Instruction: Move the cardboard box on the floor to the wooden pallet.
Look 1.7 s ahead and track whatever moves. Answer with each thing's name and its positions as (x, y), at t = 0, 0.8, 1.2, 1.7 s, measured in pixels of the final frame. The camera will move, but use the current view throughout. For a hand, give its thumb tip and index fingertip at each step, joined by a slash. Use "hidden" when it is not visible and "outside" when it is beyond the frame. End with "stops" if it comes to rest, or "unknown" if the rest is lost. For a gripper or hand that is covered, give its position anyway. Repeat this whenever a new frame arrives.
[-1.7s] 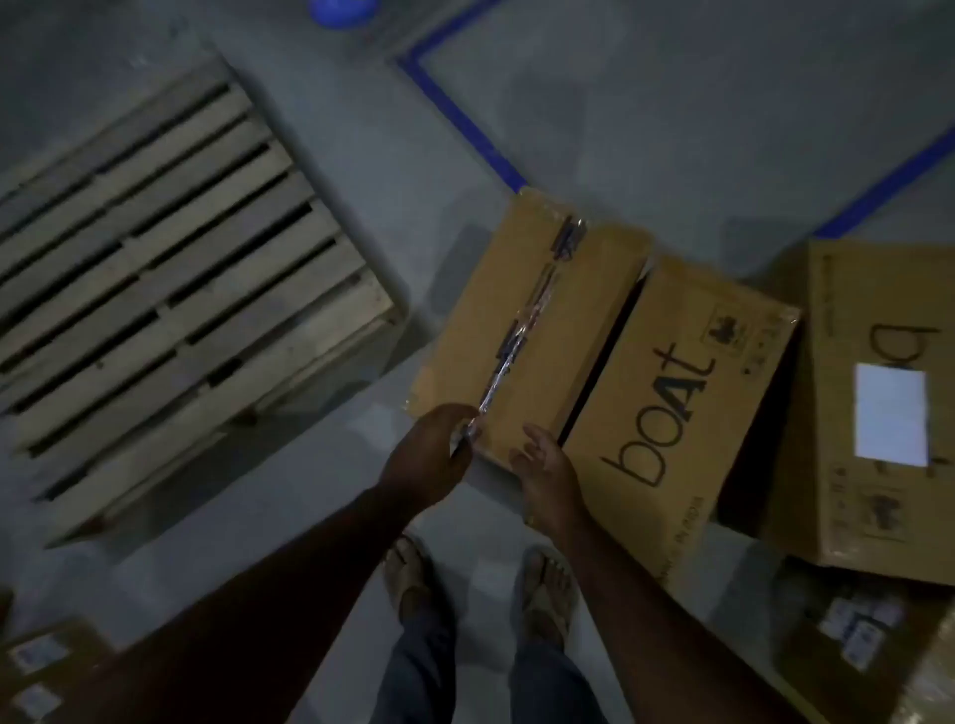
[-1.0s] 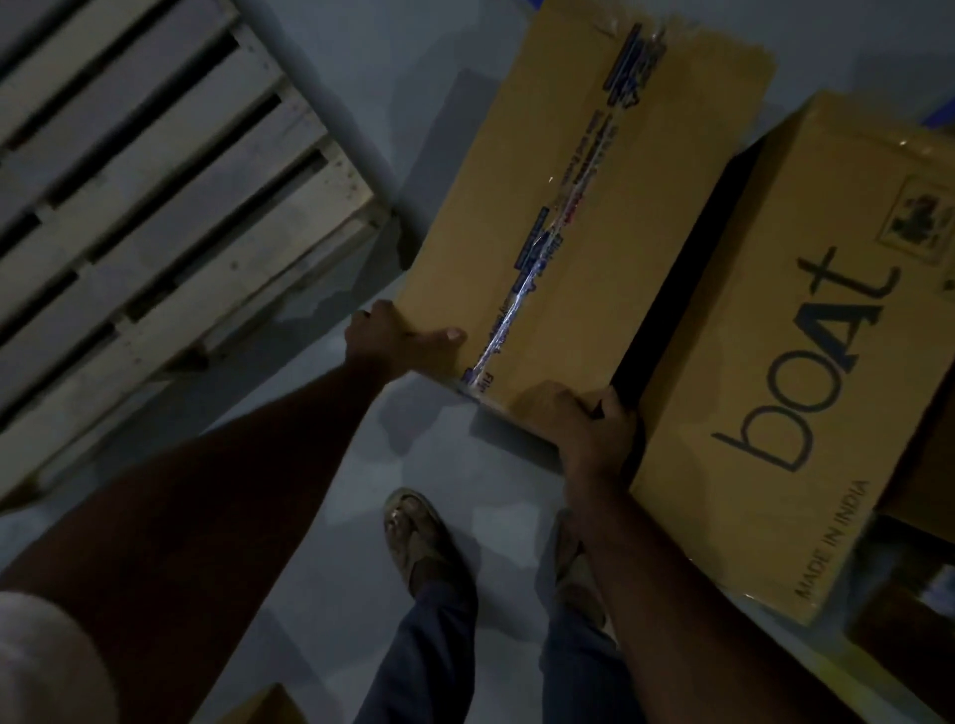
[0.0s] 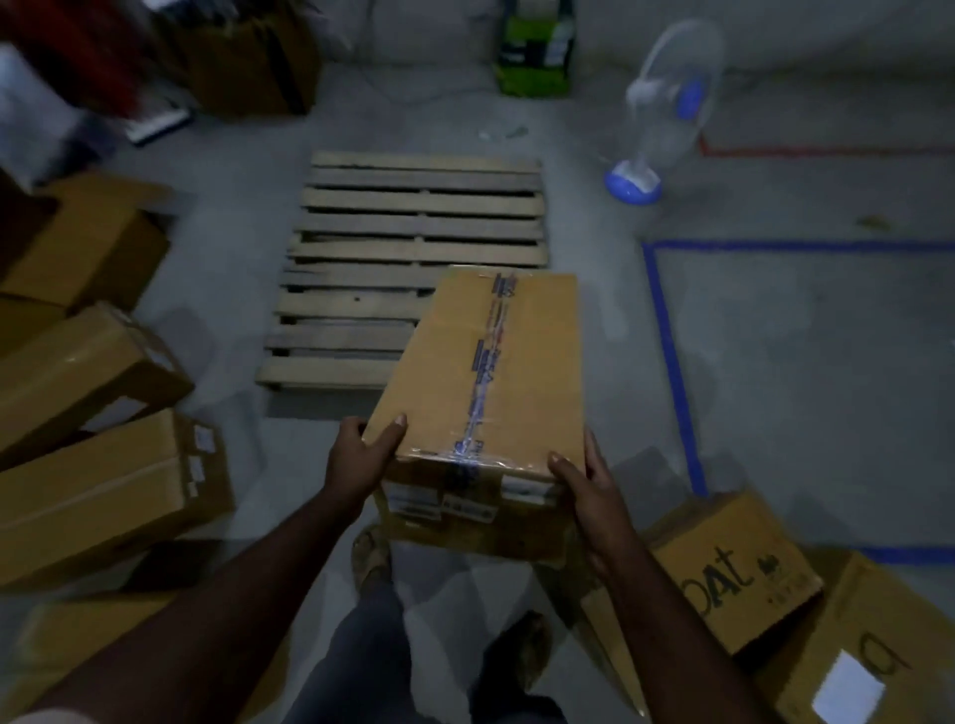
cardboard box with blue printed tape: (485, 396) (188, 222) (179, 142) (226, 87)
left hand: (402, 417)/(380, 431) (101, 246)/(113, 273) (126, 184)/(119, 189) (181, 137)/(175, 140)
right hand: (552, 457)/(583, 423) (247, 246)/(267, 230) (236, 182)/(257, 165) (260, 140)/(282, 131)

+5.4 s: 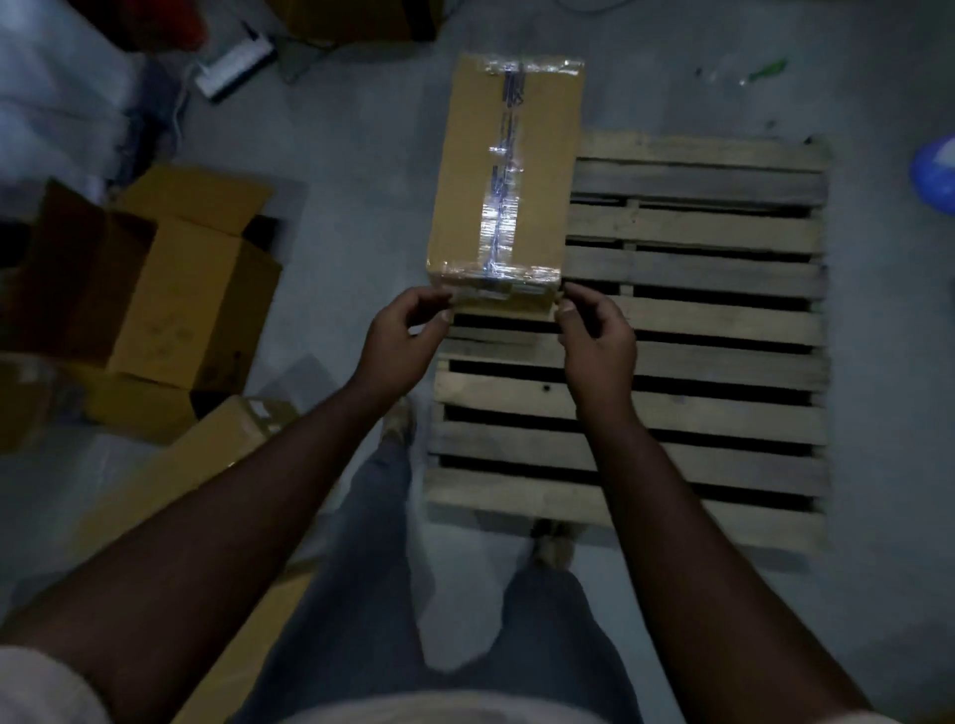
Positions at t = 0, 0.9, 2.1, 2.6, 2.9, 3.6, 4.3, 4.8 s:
boAt cardboard box with clear tape: hidden outside outside outside outside outside outside (709, 415)
left hand: (442, 318)/(447, 303) outside outside outside outside outside outside (683, 583)/(647, 515)
right hand: (565, 306)/(561, 291) outside outside outside outside outside outside (838, 612)/(881, 539)

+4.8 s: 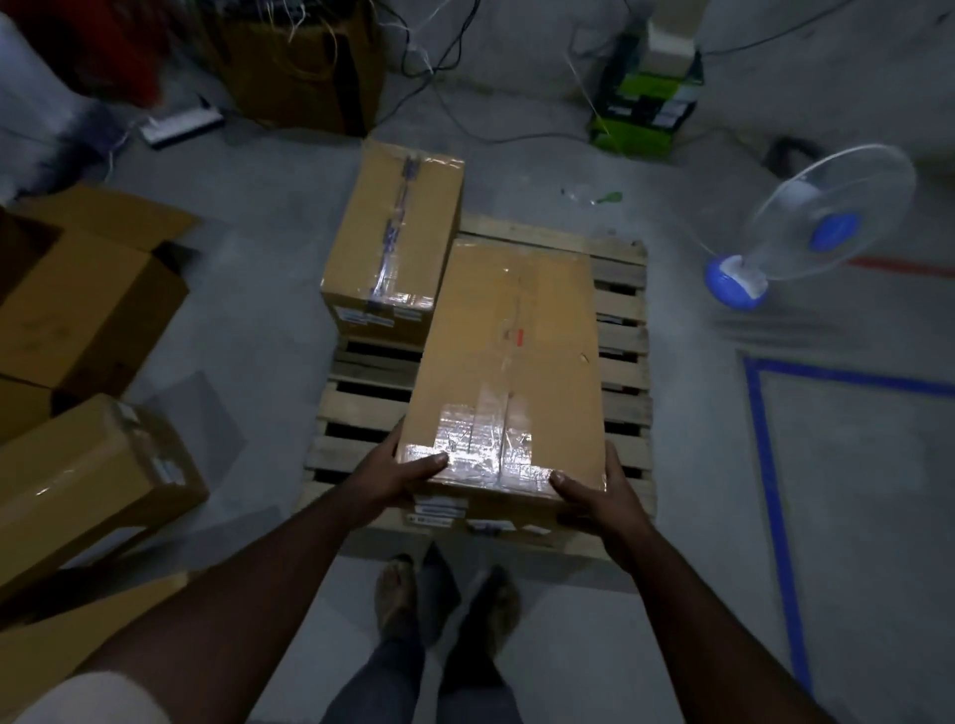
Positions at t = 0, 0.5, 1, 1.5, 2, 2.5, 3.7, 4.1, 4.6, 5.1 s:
boAt cardboard box with clear tape: (507, 381) (527, 264) (509, 252) (499, 259) (498, 257) (490, 262) stops
left hand: (449, 460)/(435, 422) (477, 312)/(470, 288) (464, 292)/(443, 265) (445, 324)/(437, 281) (442, 321)/(437, 284) (464, 326)/(464, 306) outside outside outside outside
right hand: (551, 479)/(585, 435) (556, 336)/(580, 314) (534, 311)/(549, 292) (514, 327)/(536, 301) (516, 330)/(534, 305) (534, 326)/(536, 314) outside outside outside outside

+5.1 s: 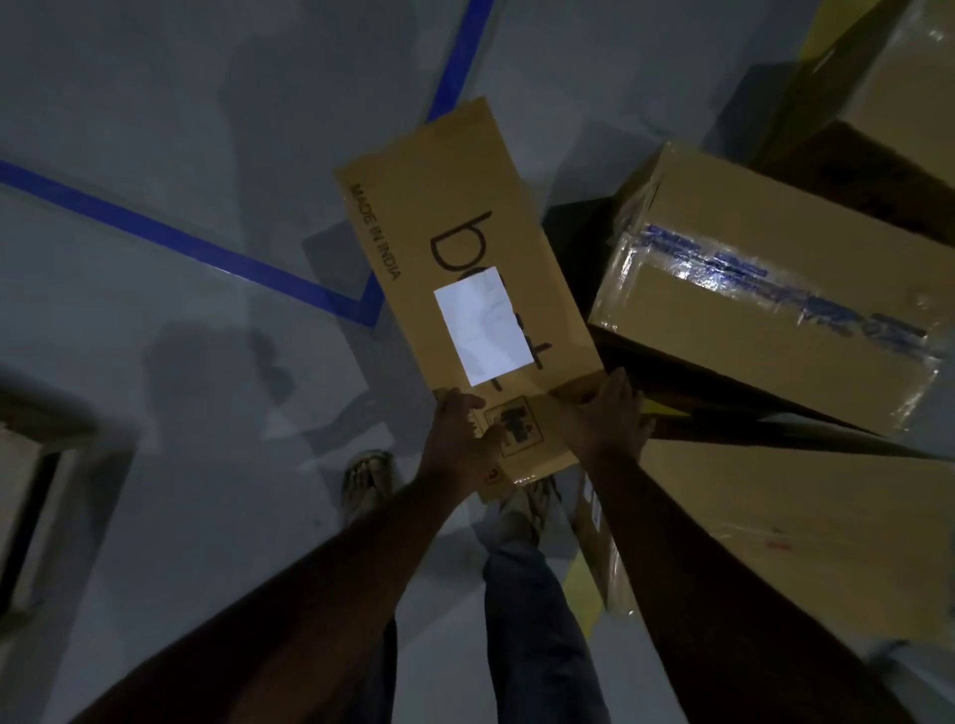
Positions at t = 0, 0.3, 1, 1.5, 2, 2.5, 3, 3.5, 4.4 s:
boAt cardboard box with white label: (475, 296) (459, 304) (367, 326) (260, 418) outside outside outside outside outside
left hand: (498, 428)/(483, 408) (501, 405)/(478, 403) (337, 454)/(313, 448) (147, 566)/(150, 538) outside unknown
right hand: (555, 391)/(624, 370) (555, 388)/(564, 388) (438, 456)/(465, 429) (294, 499)/(339, 413) unknown

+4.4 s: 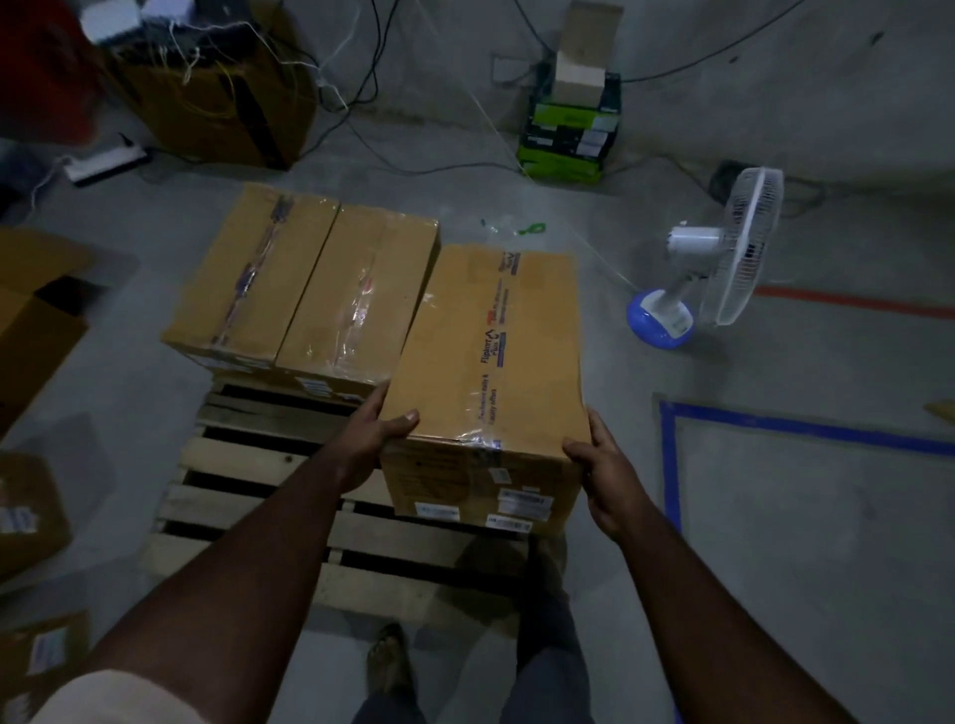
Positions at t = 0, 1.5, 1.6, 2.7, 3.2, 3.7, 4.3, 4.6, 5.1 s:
boAt cardboard box with white label: (489, 381) (469, 314) (469, 314) (471, 331) stops
left hand: (419, 412)/(406, 380) (412, 392)/(393, 357) (412, 390)/(394, 357) (412, 430)/(410, 414) outside outside unknown
right hand: (563, 448)/(567, 408) (481, 403)/(505, 356) (482, 403)/(504, 358) (468, 407)/(467, 392) outside outside unknown

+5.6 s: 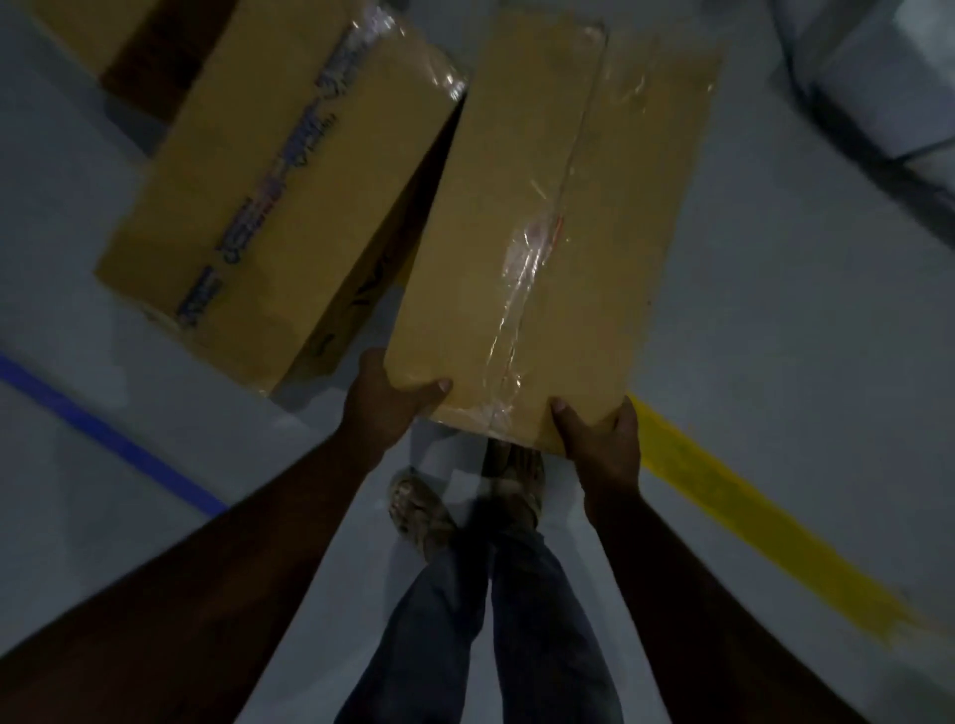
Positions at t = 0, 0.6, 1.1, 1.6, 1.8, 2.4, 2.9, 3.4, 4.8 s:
clear-taped cardboard box with barcode stickers: (552, 239) (431, 530) outside outside outside outside outside outside outside
right hand: (551, 397)/(601, 384) outside unknown

